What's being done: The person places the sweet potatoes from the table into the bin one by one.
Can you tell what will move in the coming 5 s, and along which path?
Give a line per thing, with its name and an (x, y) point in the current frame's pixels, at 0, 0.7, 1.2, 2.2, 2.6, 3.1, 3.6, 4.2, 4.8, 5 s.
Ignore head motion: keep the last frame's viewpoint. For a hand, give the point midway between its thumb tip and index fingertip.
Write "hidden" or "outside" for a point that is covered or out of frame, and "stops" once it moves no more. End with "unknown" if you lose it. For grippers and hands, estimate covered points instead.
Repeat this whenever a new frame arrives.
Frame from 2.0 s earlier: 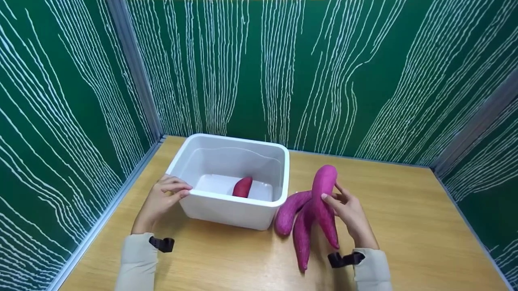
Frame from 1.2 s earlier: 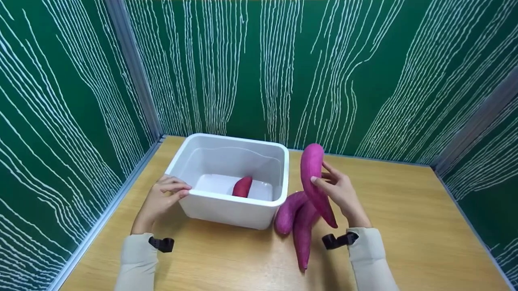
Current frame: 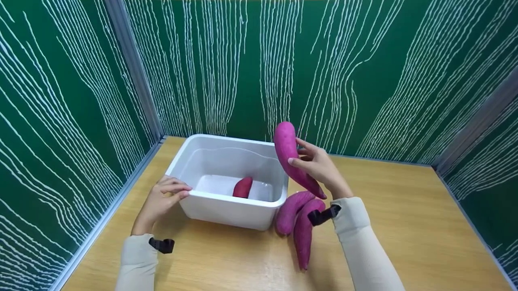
long curved magenta sweet potato: (292, 162) (274, 157) (266, 153) (257, 152) (206, 188) stops
right hand: (301, 147) (281, 142) (272, 140) (267, 140) (268, 147) (270, 150) (279, 148) (296, 150) (317, 161) (322, 167)

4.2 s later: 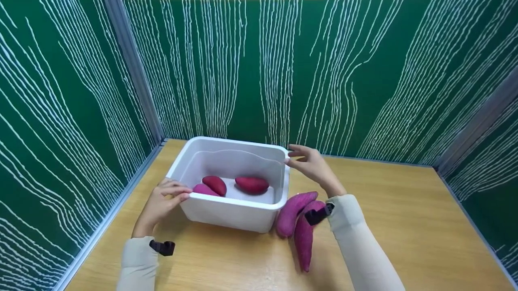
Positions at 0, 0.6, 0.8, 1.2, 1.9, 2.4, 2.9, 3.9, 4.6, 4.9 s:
right hand: (296, 151) (317, 162) (322, 168) (329, 184) (334, 202) (335, 211) (330, 213) stops

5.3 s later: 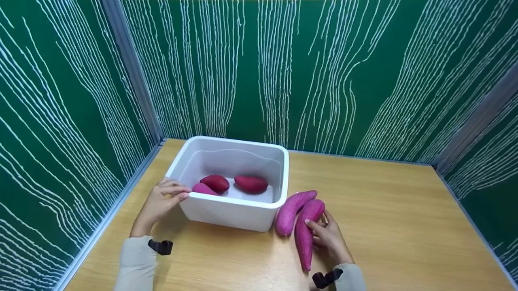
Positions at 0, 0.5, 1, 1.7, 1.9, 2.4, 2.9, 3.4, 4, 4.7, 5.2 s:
long tapered magenta sweet potato: (303, 230) (307, 225) (313, 216) (316, 203) (316, 197) (315, 181) (308, 170) (301, 162) (285, 157) (273, 157) (270, 157)
right hand: (326, 213) (332, 208) (335, 200) (336, 185) (336, 179) (333, 162) (325, 152) (316, 145) (299, 139) (285, 140) (284, 140)

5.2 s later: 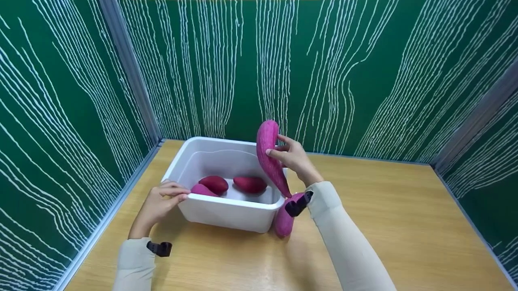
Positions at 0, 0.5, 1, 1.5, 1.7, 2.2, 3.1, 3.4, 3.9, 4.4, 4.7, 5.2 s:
long tapered magenta sweet potato: (269, 158) (267, 157) (220, 192) stops
shorter curved purple sweet potato: (284, 215) (284, 215) (284, 215) (284, 215) (284, 215) (284, 215) (284, 215) (284, 215) (284, 215) (284, 215) (293, 206) (293, 206)
right hand: (282, 141) (280, 140) (279, 141) (281, 144) (283, 145) (300, 146) (319, 174) (320, 184) (321, 195) (315, 201) (308, 200) (303, 200)

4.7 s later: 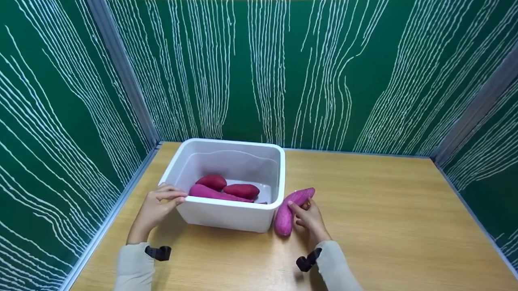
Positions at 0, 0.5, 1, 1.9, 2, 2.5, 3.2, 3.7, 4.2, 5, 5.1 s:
shorter curved purple sweet potato: (288, 207) (288, 207) (288, 207) (290, 208) (290, 208) (291, 208) (293, 204) (296, 199) (297, 192) (297, 184) (297, 183)
right hand: (308, 198) (303, 198) (304, 199) (308, 200) (307, 199) (309, 199) (312, 194) (315, 188) (316, 181) (318, 171) (317, 170)

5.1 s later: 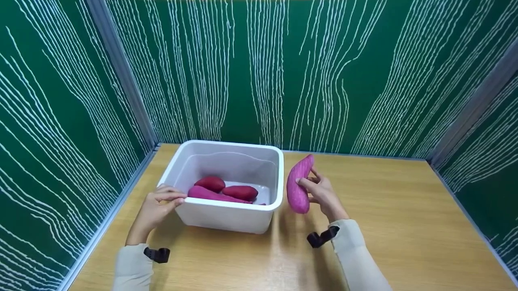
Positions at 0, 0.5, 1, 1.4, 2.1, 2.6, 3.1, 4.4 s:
shorter curved purple sweet potato: (296, 183) (294, 177) (291, 169) (285, 165) (274, 163) (268, 163) (264, 163) (261, 183)
right hand: (316, 171) (314, 165) (309, 157) (302, 153) (290, 151) (283, 151) (282, 152) (294, 155)

